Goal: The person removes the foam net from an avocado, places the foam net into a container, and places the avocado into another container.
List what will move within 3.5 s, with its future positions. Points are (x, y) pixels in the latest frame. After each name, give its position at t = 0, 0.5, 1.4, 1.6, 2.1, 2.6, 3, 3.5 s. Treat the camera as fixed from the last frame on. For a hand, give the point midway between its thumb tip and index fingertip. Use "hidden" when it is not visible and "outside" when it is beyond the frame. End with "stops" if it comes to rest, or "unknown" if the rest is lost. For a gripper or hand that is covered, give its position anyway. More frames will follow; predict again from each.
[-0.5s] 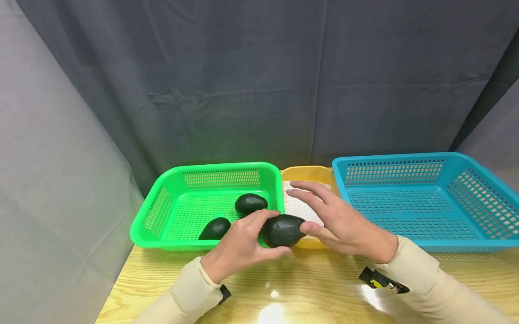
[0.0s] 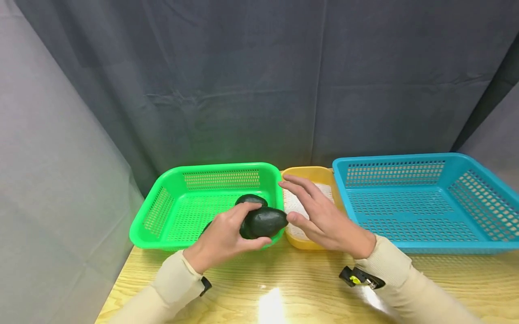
dark green avocado: (264, 222) (251, 216) (217, 211) (213, 212) (201, 214) (197, 217) (199, 220) hidden
left hand: (272, 223) (259, 218) (228, 212) (223, 212) (212, 213) (207, 215) (209, 218) unknown
right hand: (289, 198) (275, 193) (256, 195) (252, 195) (243, 199) stops

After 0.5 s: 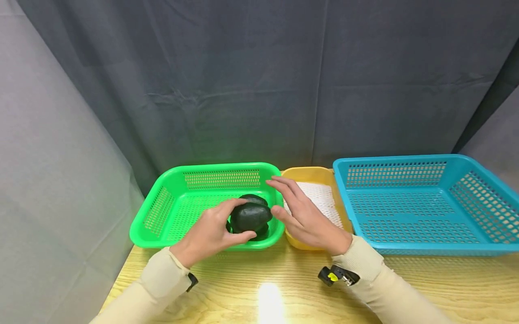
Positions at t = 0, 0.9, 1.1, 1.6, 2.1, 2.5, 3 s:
dark green avocado: (251, 216) (218, 210) (213, 212) (201, 213) (197, 217) (199, 219) hidden
left hand: (259, 218) (228, 212) (224, 212) (212, 213) (208, 215) (209, 217) unknown
right hand: (275, 194) (257, 195) (252, 195) (244, 199) stops

